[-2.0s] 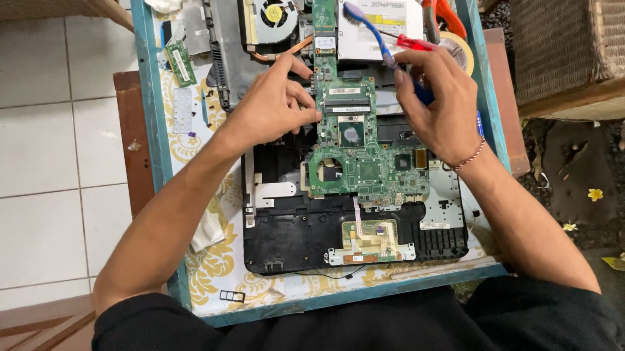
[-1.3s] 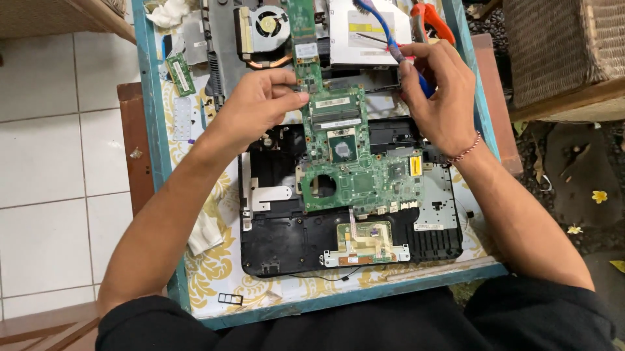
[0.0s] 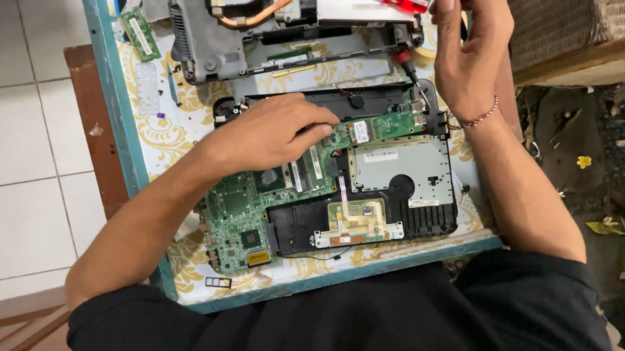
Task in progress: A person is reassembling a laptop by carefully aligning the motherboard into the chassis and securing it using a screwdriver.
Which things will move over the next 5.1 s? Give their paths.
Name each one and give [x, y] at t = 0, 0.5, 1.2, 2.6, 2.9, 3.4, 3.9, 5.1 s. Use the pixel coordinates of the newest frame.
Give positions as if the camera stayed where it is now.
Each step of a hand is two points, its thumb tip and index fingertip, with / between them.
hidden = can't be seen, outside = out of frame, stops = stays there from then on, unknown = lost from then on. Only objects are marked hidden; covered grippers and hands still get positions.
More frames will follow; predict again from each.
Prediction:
green laptop motherboard: [291, 175] [292, 189] [299, 180] [282, 174] [282, 174] [282, 174] [281, 175] [281, 157]
blue toothbrush: [463, 29] [407, 41] [368, 187] [377, 75] [395, 165] [394, 174] [380, 181] [380, 181]
left hand: [329, 133]/[338, 124] [347, 151]/[329, 127] [340, 143]/[330, 123] [329, 87]/[328, 91] [274, 33]/[285, 52] [302, 46]/[302, 46] [294, 44]/[296, 50] unknown
right hand: outside/[442, 17] [429, 40]/[432, 46] [373, 194]/[373, 181] [395, 113]/[390, 106] [417, 165]/[415, 152] [412, 177]/[410, 166] [353, 162]/[348, 120] [365, 132]/[358, 99]

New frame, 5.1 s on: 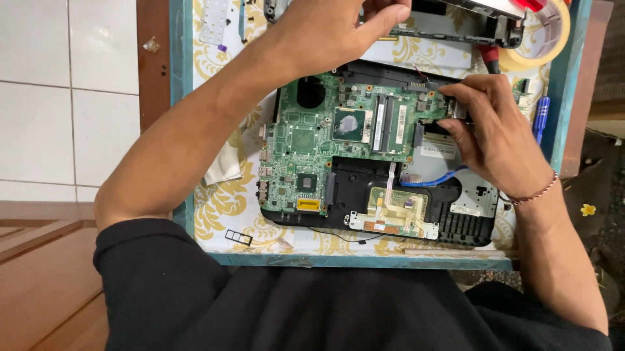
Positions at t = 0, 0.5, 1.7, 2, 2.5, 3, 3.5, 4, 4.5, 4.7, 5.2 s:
green laptop motherboard: [367, 125] [374, 126] [371, 129] [403, 118] [466, 42] [455, 68] [412, 136] [378, 164] [374, 161] stops
right hand: [442, 122]/[447, 85] [446, 129]/[463, 76] [451, 132]/[463, 93] [493, 132]/[527, 86] [584, 84]/outside [574, 112]/outside [538, 156]/[560, 147] [490, 193]/[476, 168] [458, 209]/[472, 171] [513, 107]/[534, 105] [487, 82]/[511, 87]

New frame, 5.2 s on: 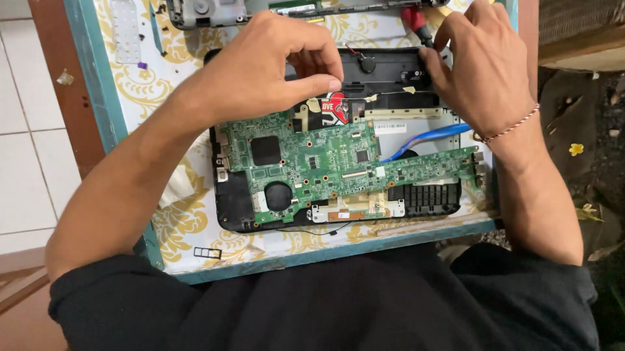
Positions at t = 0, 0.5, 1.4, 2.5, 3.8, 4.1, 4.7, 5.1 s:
green laptop motherboard: [318, 156] [318, 156] [318, 156] [339, 161] [345, 167] [351, 173] [313, 159] [313, 159]
screwdriver with red and black handle: [420, 27] [469, 44] [451, 94] [448, 157] [423, 193] [425, 193] [416, 180] [403, 195]
left hand: [342, 81]/[333, 87] [360, 65]/[362, 72] [364, 85]/[360, 80] [356, 198]/[379, 119] [360, 200]/[369, 133] [370, 201]/[381, 140] [402, 197]/[395, 179] [386, 195]/[405, 155]
right hand: [423, 51]/[446, 51] [428, 65]/[436, 65] [394, 95]/[403, 88] [411, 175]/[451, 134] [396, 201]/[419, 194] [384, 195]/[440, 194] [394, 231]/[426, 167] [402, 215]/[430, 188]

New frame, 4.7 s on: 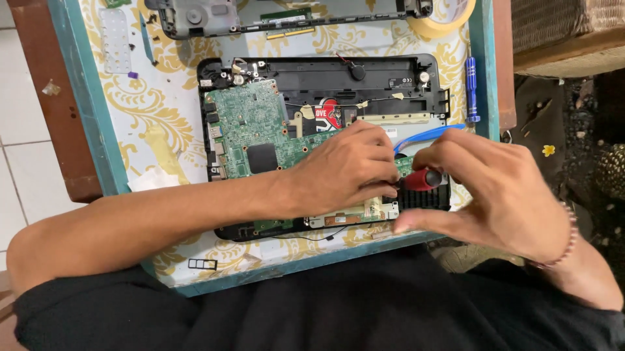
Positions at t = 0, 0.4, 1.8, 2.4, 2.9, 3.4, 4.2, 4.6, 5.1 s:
green laptop motherboard: [293, 151] [293, 151] [293, 151] [293, 151] [293, 151] [293, 151] [340, 171] [343, 169] [344, 145]
screwdriver with red and black handle: [418, 181] [404, 196] hidden hidden hidden hidden hidden [419, 187] [444, 153]
left hand: [399, 200]/[392, 182] [384, 198]/[401, 158] [356, 120]/[359, 82] [342, 72]/[338, 52] [309, 14]/outside outside [345, 207]/[328, 143] [350, 201]/[327, 145] [360, 184]/[336, 117]
right hand: [395, 233]/[422, 169] [402, 216]/[428, 190] [412, 205]/[396, 193] [411, 198]/[408, 190] [411, 205]/[406, 196] [410, 210]/[414, 194] [420, 207]/[405, 188] [416, 196]/[415, 175] [443, 169]/[425, 130]

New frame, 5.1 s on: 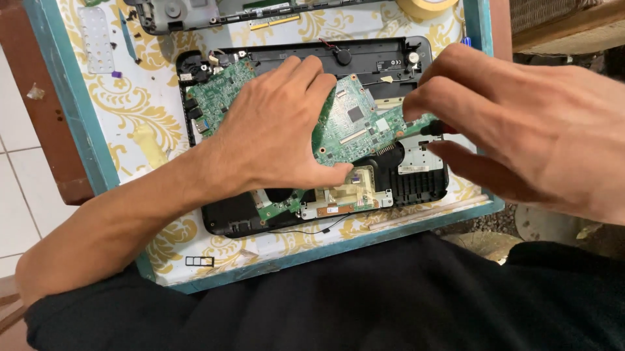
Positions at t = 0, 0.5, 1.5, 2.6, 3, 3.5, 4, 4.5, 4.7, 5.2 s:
green laptop motherboard: [330, 127] [325, 123] [309, 99] [286, 61] [283, 52] [278, 49] [272, 57] [273, 64] [288, 82] [328, 136]
blue toothbrush: [394, 120] [394, 120] [394, 120] [394, 120] [388, 123] [383, 101] [354, 106] [361, 102] [391, 100] [391, 100]
screwdriver with red and black handle: [435, 129] [443, 121] [415, 114] [414, 121] [412, 125] [417, 112] [390, 114] [405, 115] [437, 115] [443, 87]
left hand: [351, 168]/[322, 98] [353, 173]/[335, 86] [335, 143]/[313, 57] [318, 108]/outside [318, 102]/outside [314, 102]/outside [316, 104]/outside [316, 108]/[291, 12] [322, 130]/[301, 38] [335, 171]/[339, 87]
right hand: [434, 145]/[413, 105] [416, 122]/[415, 88] [411, 119]/[407, 98] [411, 136]/[414, 117] [408, 126]/[402, 115] [395, 110]/[405, 97] [374, 134]/[385, 107] [392, 131]/[403, 112] [417, 131]/[431, 111] [419, 100]/[436, 81]

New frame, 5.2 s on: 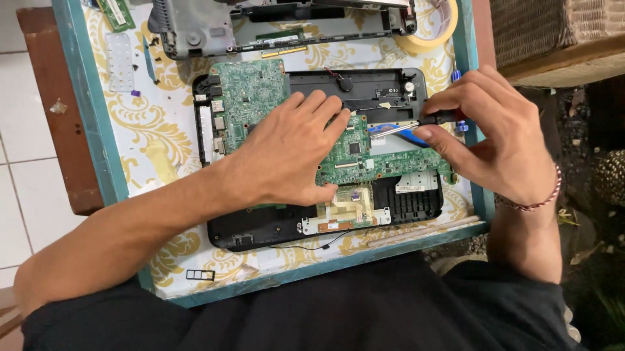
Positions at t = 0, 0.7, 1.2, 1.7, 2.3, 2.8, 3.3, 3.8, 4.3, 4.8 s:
green laptop motherboard: [332, 158] [318, 155] [318, 155] [318, 155] [318, 155] [318, 155] [325, 159] stops
screwdriver with red and black handle: [435, 119] [413, 116] [408, 112] [404, 113] [414, 115] [402, 116] [413, 171] [399, 179] [378, 184] hidden
left hand: [336, 190]/[342, 114] [346, 153]/[351, 124] [353, 129]/[354, 125] [348, 124]/[348, 122] [345, 127]/[346, 120] [350, 137]/[345, 96] [343, 192]/[360, 121] [343, 195]/[362, 124] stops
right hand: [413, 129]/[428, 114] [390, 122]/[405, 112] [388, 119]/[402, 108] [384, 121]/[395, 104] [379, 124]/[380, 106] [390, 122]/[399, 109] [408, 174]/[413, 162] [398, 184]/[399, 172] [404, 203]/[372, 184] [383, 200]/[361, 187]

